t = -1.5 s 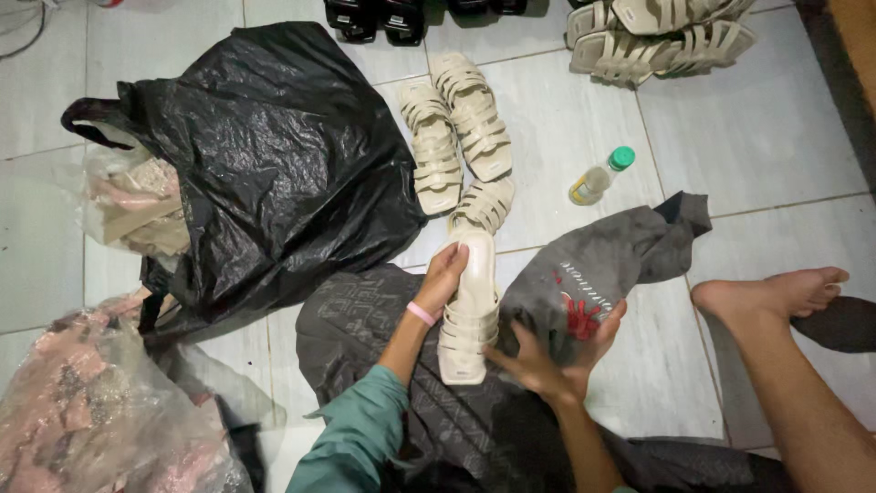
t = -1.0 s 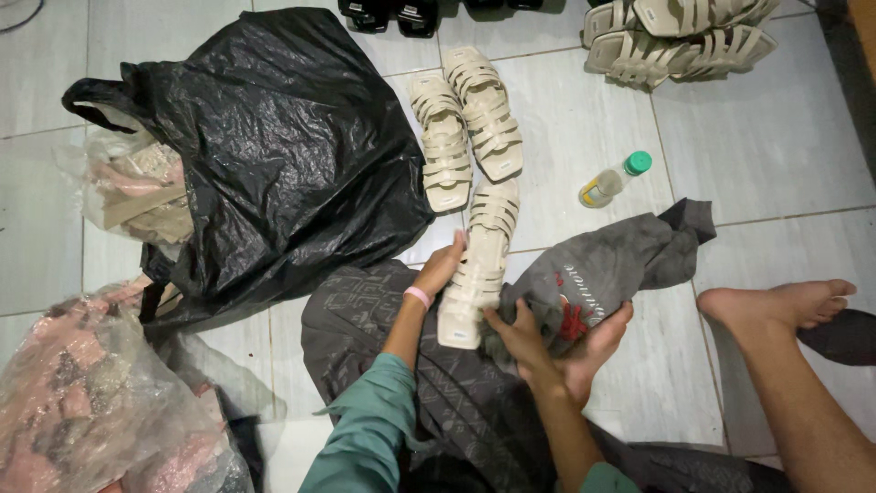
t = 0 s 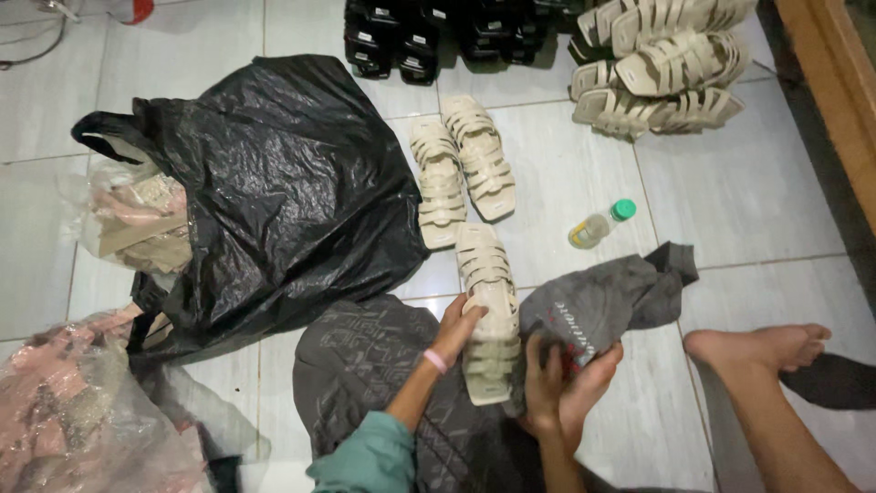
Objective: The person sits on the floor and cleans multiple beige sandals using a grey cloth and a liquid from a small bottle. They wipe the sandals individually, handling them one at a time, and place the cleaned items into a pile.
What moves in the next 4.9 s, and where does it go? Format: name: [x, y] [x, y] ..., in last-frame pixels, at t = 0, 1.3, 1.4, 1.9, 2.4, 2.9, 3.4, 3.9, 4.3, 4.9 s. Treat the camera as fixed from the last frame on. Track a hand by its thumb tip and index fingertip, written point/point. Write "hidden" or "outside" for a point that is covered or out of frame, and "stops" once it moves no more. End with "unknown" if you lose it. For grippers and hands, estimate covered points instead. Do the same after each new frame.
grey cloth: [602, 304] [638, 297] [631, 299] [626, 303] [611, 304] [601, 320] [601, 295] [598, 292] [600, 303] [615, 310]
small bottle with green cap: [601, 225] [601, 225] [601, 225] [601, 225] [601, 225] [601, 225] [608, 229] [613, 222] [637, 256] [680, 269]
beige strappy sandal: [490, 349] [400, 239] stops
beige strappy sandal: [483, 267] [391, 171] stops
beige strappy sandal: [709, 59] [762, 51] [748, 61] outside [536, 265] [500, 281] [478, 291] [489, 278] [499, 276] [499, 259]
beige strappy sandal: [654, 70] [668, 76] [651, 85] [728, 39] [479, 314] [458, 330] [355, 379] [337, 377] stops
left hand: [482, 309]/[482, 296] [702, 113]/[707, 25] [687, 118]/[692, 38] [736, 87]/outside [496, 352]/[466, 286] [455, 369]/[430, 301] [367, 428]/[325, 330] [472, 325]/[453, 290] [504, 309]/[503, 288] [510, 320]/[486, 264]
right hand: [534, 342]/[567, 331] [630, 277]/[629, 279] [632, 276]/[632, 279] [630, 283]/[634, 286] [635, 281]/[642, 285] [632, 272]/[635, 279] [611, 228]/[646, 229] [613, 223]/[644, 219] [682, 250]/[726, 266] [724, 282]/[718, 283]

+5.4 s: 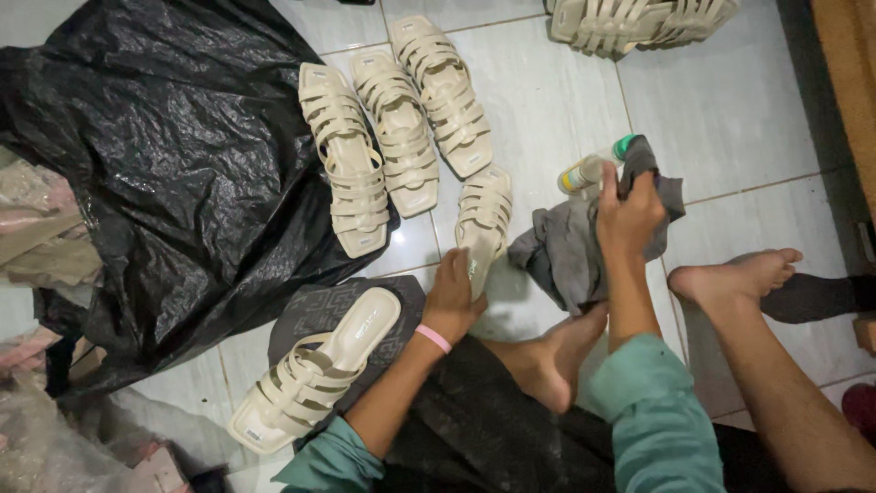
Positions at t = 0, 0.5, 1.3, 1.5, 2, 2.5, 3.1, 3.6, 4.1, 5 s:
left hand: [484, 300]/[463, 250] [465, 295]/[469, 265] [462, 317]/[471, 278] [464, 315]/[470, 277] [464, 310]/[472, 279] [469, 291]/[473, 276] [470, 287]/[470, 271] [464, 303]/[471, 278] [465, 298]/[458, 266] [464, 294]/[471, 281]
right hand: [608, 165]/[632, 169] [486, 293]/[485, 274] [488, 275]/[487, 264] [491, 283]/[485, 269] [497, 267]/[492, 252] [492, 256]/[490, 247] [487, 251]/[482, 238] [487, 279]/[482, 273] [492, 267]/[489, 258] [485, 245]/[478, 235]

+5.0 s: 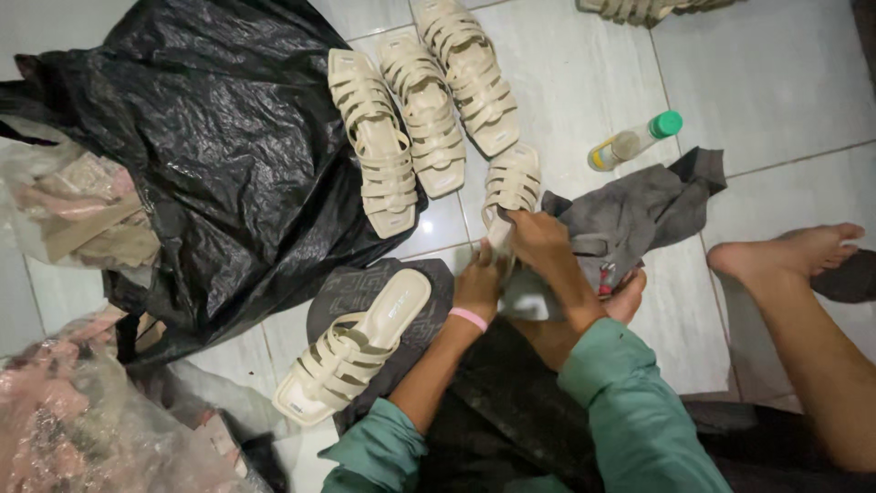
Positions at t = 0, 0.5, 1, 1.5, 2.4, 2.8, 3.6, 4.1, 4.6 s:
grey cloth: [632, 212] [633, 221] [626, 226] [642, 226] [633, 235] [642, 223] [645, 233] [633, 230] [632, 226]
small bottle with green cap: [634, 141] [634, 141] [634, 141] [634, 141] [634, 141] [634, 141] [645, 148] [711, 168] [729, 167]
beige strappy sandal: [511, 196] [510, 215] [507, 219] [517, 221] [511, 225] [539, 170] stops
beige strappy sandal: [352, 346] [352, 346] [352, 346] [352, 346] [352, 351] [443, 290] [505, 265] [490, 223] [492, 218]
left hand: [495, 273]/[502, 260] [490, 293]/[461, 247] [487, 292]/[452, 239] [488, 292]/[457, 237] [460, 323]/[433, 305] [493, 355]/[518, 331] [515, 296]/[462, 257] [490, 257]/[475, 238] [518, 292]/[464, 235]
right hand: [515, 223]/[508, 212] [529, 245]/[518, 226] [514, 287]/[515, 278] [526, 323]/[529, 312] [515, 310]/[515, 292] [525, 244]/[539, 228] [650, 148]/[689, 141] [762, 181]/[752, 184] [780, 183]/[759, 183]

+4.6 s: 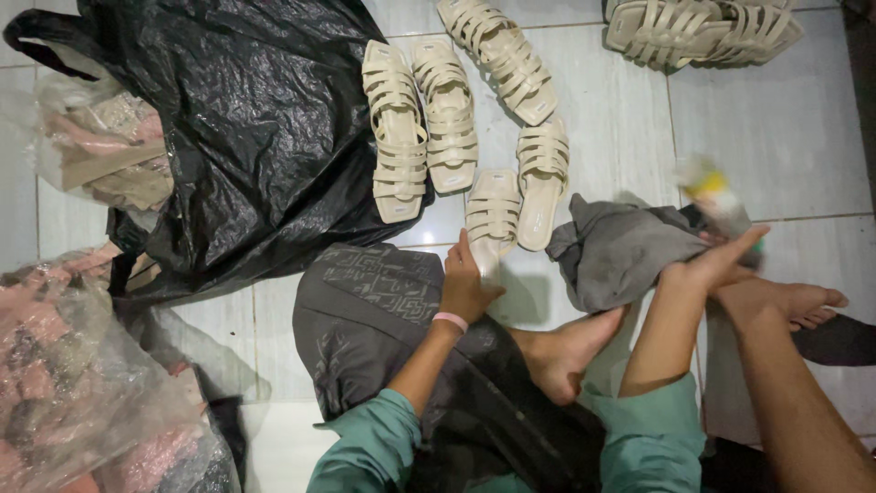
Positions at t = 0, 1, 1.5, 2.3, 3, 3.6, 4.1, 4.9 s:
small bottle with green cap: [720, 205] [645, 179] stops
beige strappy sandal: [490, 223] [491, 215] [492, 216] [489, 222] [490, 237] [490, 248] stops
left hand: [504, 293]/[460, 229] [486, 278]/[476, 251] [478, 287]/[476, 256] [484, 300]/[476, 263] [495, 318]/[484, 271] [494, 324]/[488, 283] stops
right hand: [764, 225]/[747, 226] [500, 280]/[499, 261] [496, 271]/[490, 254] [503, 256]/[505, 241] [514, 267]/[506, 256] [517, 280]/[512, 263] [526, 313]/[518, 302] [508, 274]/[503, 268]

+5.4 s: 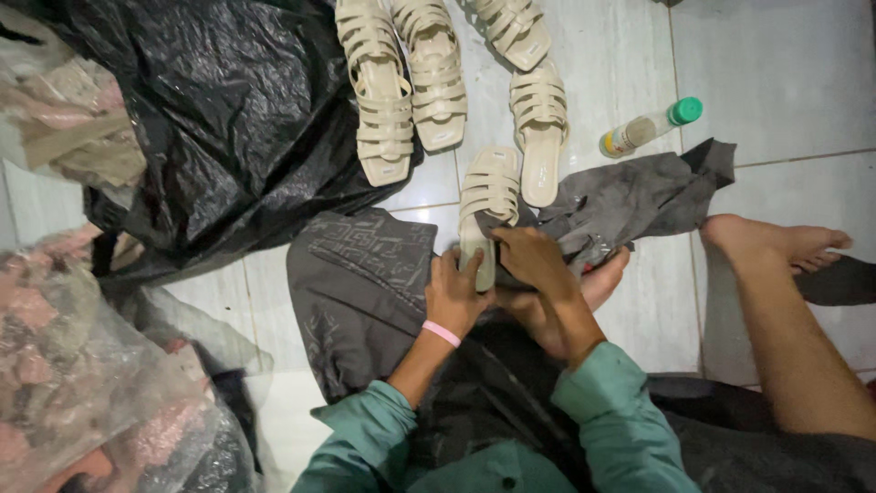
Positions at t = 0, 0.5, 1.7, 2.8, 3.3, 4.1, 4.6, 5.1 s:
grey cloth: [623, 205] [632, 203] [634, 202] [636, 202] [633, 207] [639, 198] [637, 208] [643, 196]
beige strappy sandal: [486, 210] [491, 211] [494, 208] [494, 203] [493, 210] [492, 191] [489, 189] [482, 203]
left hand: [489, 290]/[481, 249] [500, 293]/[464, 242] [503, 291]/[469, 241] [500, 291]/[461, 238] [499, 286]/[464, 240] [490, 267]/[468, 216] [479, 203]/[474, 148] [484, 202]/[458, 145]
right hand: [503, 244]/[496, 234] [512, 259]/[504, 249] [507, 258]/[503, 250] [511, 300]/[500, 292] [524, 286]/[518, 268] [551, 262]/[556, 260] [705, 178]/[718, 187] [548, 170]/[574, 161]

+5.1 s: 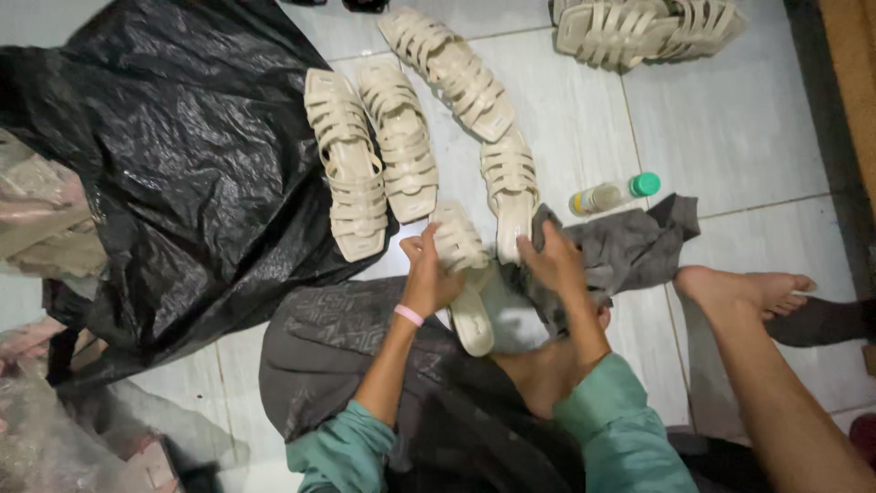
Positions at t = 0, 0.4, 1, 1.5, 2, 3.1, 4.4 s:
grey cloth: [616, 257] [613, 235] [603, 246] [597, 252] [633, 260] [669, 281] [719, 248]
small bottle with green cap: [613, 194] [613, 194] [613, 194] [613, 194] [626, 192] [839, 310] [865, 161]
beige strappy sandal: [511, 192] [492, 175] [488, 190] [511, 181] [556, 156] [435, 90] [435, 90]
beige strappy sandal: [461, 271] [418, 245] [423, 233] [459, 232] [508, 202] [471, 170] [471, 170]
nested pair of beige sandals: [647, 32] [647, 32] [647, 32] [647, 32] [647, 32] [647, 32] outside
left hand: [464, 273]/[435, 220] [446, 266]/[380, 254] [430, 262]/[412, 272] [490, 278]/[481, 268] [539, 236]/[514, 189] [656, 86]/[677, 8] [782, 4]/outside
right hand: [523, 236]/[547, 224] [518, 238]/[532, 228] [502, 210]/[524, 203] [594, 236]/[603, 242] [641, 201]/[669, 209] [824, 295]/[831, 282] [841, 175]/outside

